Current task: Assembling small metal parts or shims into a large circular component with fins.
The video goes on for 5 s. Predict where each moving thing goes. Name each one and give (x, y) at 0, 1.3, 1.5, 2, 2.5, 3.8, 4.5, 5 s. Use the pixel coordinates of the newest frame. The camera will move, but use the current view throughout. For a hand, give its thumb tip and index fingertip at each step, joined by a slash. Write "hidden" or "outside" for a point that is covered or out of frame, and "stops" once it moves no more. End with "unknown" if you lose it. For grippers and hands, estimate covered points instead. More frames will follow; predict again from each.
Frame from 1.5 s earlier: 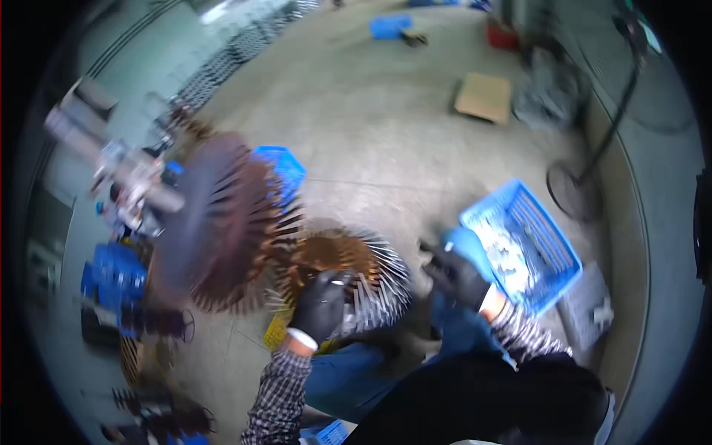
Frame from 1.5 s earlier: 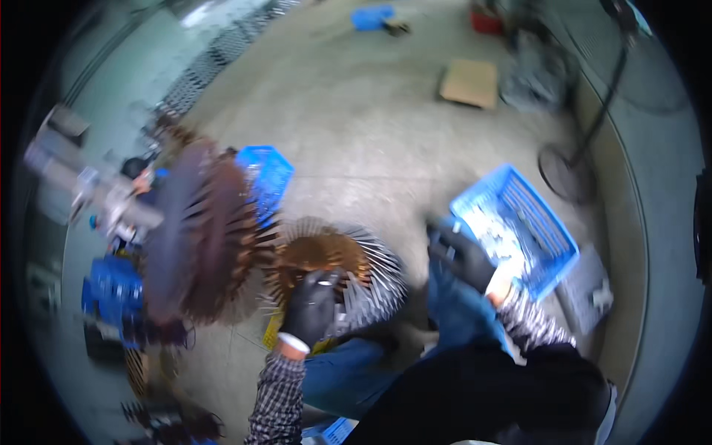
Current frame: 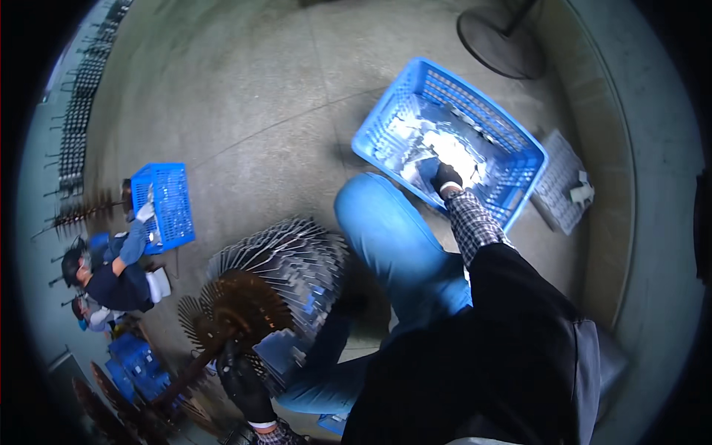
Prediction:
copper finned disc rack: (217, 345) (202, 357) (202, 357) (202, 357) (205, 354) hidden (202, 341) (199, 337)
notched silver metal plate: (428, 170) (314, 396) (303, 336) (291, 312) (291, 317) (290, 322) (281, 327) (277, 324)
notched silver metal plate: hidden (307, 395) (294, 396) (282, 381) (286, 371) hidden (295, 355) (295, 352)
left hand: (249, 359)/(242, 342) (312, 403)/(297, 386) (291, 402)/(282, 388) (278, 388)/(274, 377) (276, 376)/(273, 370) unknown
right hand: (438, 177)/(444, 170) (322, 371)/(338, 366) (324, 313)/(330, 310) (310, 304)/(315, 293) (312, 313)/(317, 302) (305, 317)/(305, 300) (297, 318)/(293, 303) (296, 315)/(294, 303)

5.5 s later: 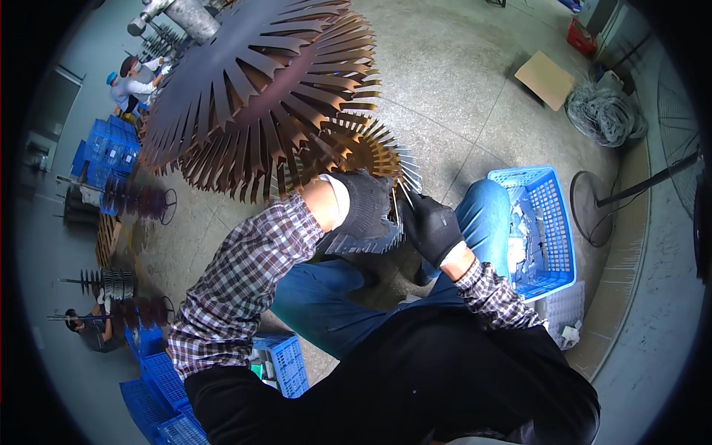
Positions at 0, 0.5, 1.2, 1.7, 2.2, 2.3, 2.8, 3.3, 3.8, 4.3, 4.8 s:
copper finned disc rack: (317, 139) (319, 141) (319, 146) (319, 146) (314, 145) (312, 145) (302, 140) (316, 147) (308, 150) stops
notched silver metal plate: (373, 238) (373, 239) (372, 238) (371, 239) (361, 242) (361, 238) (391, 200) (431, 183) (408, 198) stops
left hand: (384, 224)/(373, 208) (384, 225)/(370, 208) (385, 225)/(371, 209) (384, 226)/(371, 209) (362, 232)/(354, 218) (359, 228)/(353, 217) (372, 192)/(388, 178) (365, 181)/(375, 162) (358, 194)/(370, 173) (365, 196)/(379, 175) (366, 192)/(381, 175)
right hand: (408, 208)/(410, 201) (407, 210)/(409, 199) (411, 212)/(409, 193) (409, 213)/(406, 188) (402, 217)/(400, 191) (403, 220)/(402, 195) (433, 204)/(433, 165) (436, 191)/(434, 191) (410, 204)/(414, 214) (405, 207)/(406, 203) (406, 207)/(405, 196)

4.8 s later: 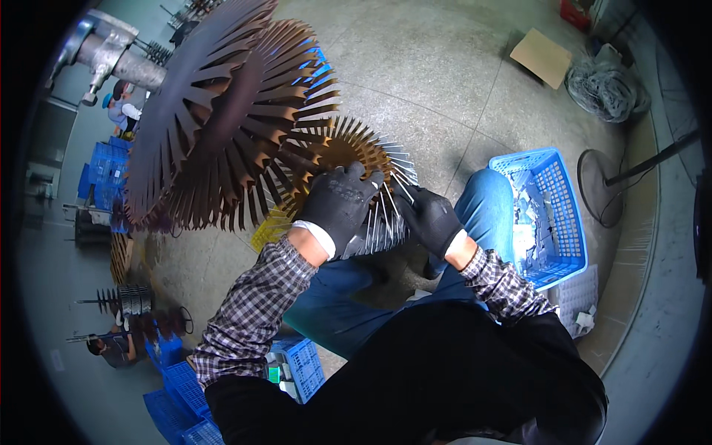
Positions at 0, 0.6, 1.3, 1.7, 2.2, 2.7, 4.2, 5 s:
copper finned disc rack: (298, 161) (298, 163) (303, 166) (285, 177) (288, 176) (324, 162) (295, 162) (291, 159)
notched silver metal plate: hidden hidden hidden hidden (528, 252) (538, 175) (403, 184) (402, 181)
notched silver metal plate: hidden hidden hidden hidden hidden (521, 179) (343, 248) (364, 228)
left hand: (361, 193)/(375, 173) (361, 195)/(376, 178) (325, 194)/(331, 177) (297, 204)/(299, 188) (297, 201)/(302, 185) (348, 184)/(356, 161) (320, 232)/(339, 191) (351, 214)/(368, 173)
right hand: (404, 204)/(402, 192) (402, 208)/(399, 191) (530, 245)/(541, 234) (513, 255)/(519, 240) (533, 251)/(536, 252) (555, 200)/(547, 191) (412, 190)/(411, 196) (408, 194)/(405, 186)

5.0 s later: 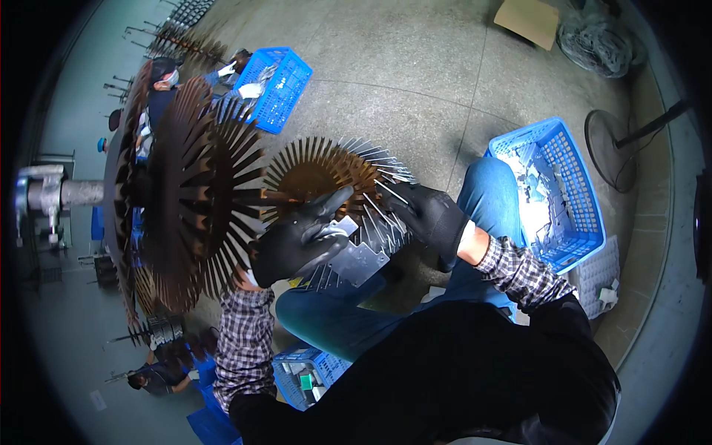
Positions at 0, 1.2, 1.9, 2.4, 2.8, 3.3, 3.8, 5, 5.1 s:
notched silver metal plate: (354, 256) (358, 248) (388, 239) (402, 169) (394, 175) (392, 181) (388, 185) (386, 181) (384, 181)
left hand: (339, 243)/(350, 197) (356, 232)/(356, 218) (333, 207)/(342, 181) (341, 207)/(345, 189) (339, 213)/(341, 192) (340, 214)/(342, 193) (345, 215)/(347, 189) (348, 206)/(355, 181) (351, 205)/(355, 181)
right hand: (398, 208)/(395, 198) (398, 207)/(383, 186) (409, 224)/(378, 206) (414, 175)/(410, 169) (404, 185)/(404, 181) (401, 192)/(401, 188) (397, 198)/(394, 190) (397, 193)/(390, 177) (394, 194)/(385, 178)

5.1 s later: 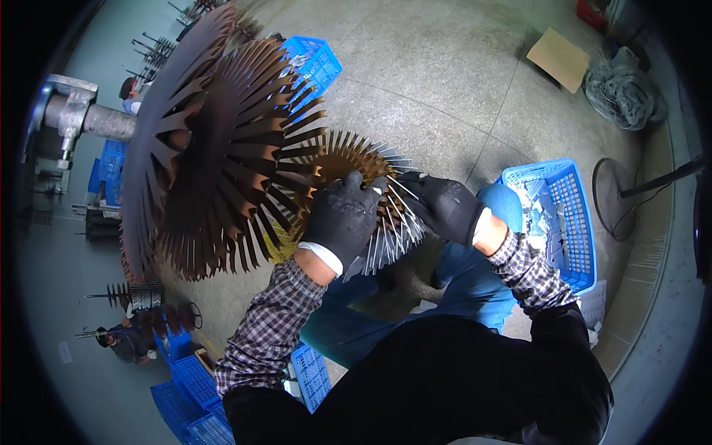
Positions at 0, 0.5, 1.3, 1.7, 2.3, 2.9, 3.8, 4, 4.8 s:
copper finned disc rack: (289, 180) (290, 181) (317, 158) (323, 160) (323, 165) (327, 169) (323, 158) stops
notched silver metal plate: hidden hidden hidden hidden hidden hidden (556, 214) (496, 206) (455, 232)
notched silver metal plate: hidden hidden hidden hidden hidden hidden (547, 216) (481, 210) (421, 268)
notched silver metal plate: hidden hidden hidden hidden hidden hidden (538, 204) (463, 204) (398, 253)
left hand: (369, 205)/(377, 183) (303, 217)/(302, 193) (269, 155)/(276, 140) (284, 126)/(280, 135) (263, 131)/(254, 149) (263, 132)/(258, 150) (290, 248)/(300, 225) (385, 265)/(392, 238) (405, 275)/(408, 250)
right hand: (412, 202)/(406, 186) (421, 204)/(406, 180) (410, 248)/(412, 217) (486, 231)/(493, 205) (515, 269)/(515, 265) (535, 269)/(537, 271) (559, 248)/(562, 238) (511, 239)/(520, 216) (457, 261)/(459, 237)

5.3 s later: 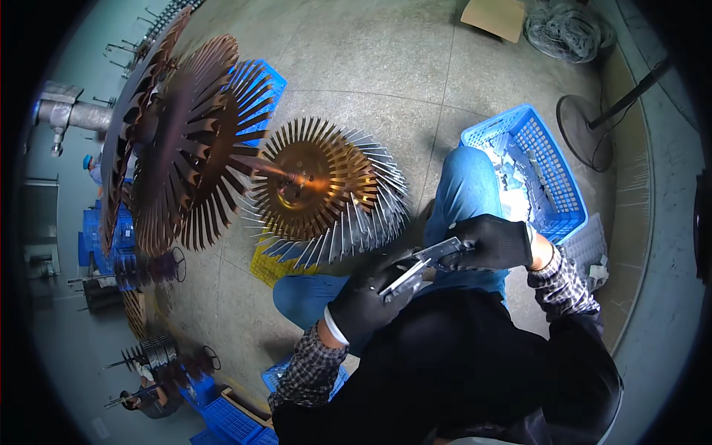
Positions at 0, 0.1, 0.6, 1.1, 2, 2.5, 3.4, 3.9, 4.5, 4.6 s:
notched silver metal plate: (438, 251) (432, 235) (394, 197) (389, 201) (381, 195) (376, 194) (370, 201) hidden hidden hidden
notched silver metal plate: (407, 276) (391, 278) (309, 259) (311, 250) (329, 233) (337, 225) (331, 233) (327, 219) (401, 161) (416, 156)
notched silver metal plate: (403, 277) (387, 278) (292, 238) (302, 224) (334, 208) (343, 206) (337, 204) (306, 189) (312, 189) (302, 197)
left hand: (407, 283)/(415, 254) (398, 285)/(405, 253) (303, 247)/(306, 218) (315, 231)/(325, 198) (331, 220)/(351, 186) (343, 222)/(351, 181) (339, 222)/(350, 198) (327, 203)/(337, 182) (319, 175)/(334, 155) (311, 175)/(327, 153)
right hand: (454, 252)/(456, 251) (448, 245)/(456, 244) (395, 207)/(405, 217) (388, 213)/(402, 221) (375, 208)/(386, 207) (374, 208)/(379, 202) (376, 217)/(375, 199) (375, 219)/(367, 179) (406, 169)/(403, 177) (419, 160)/(424, 173)

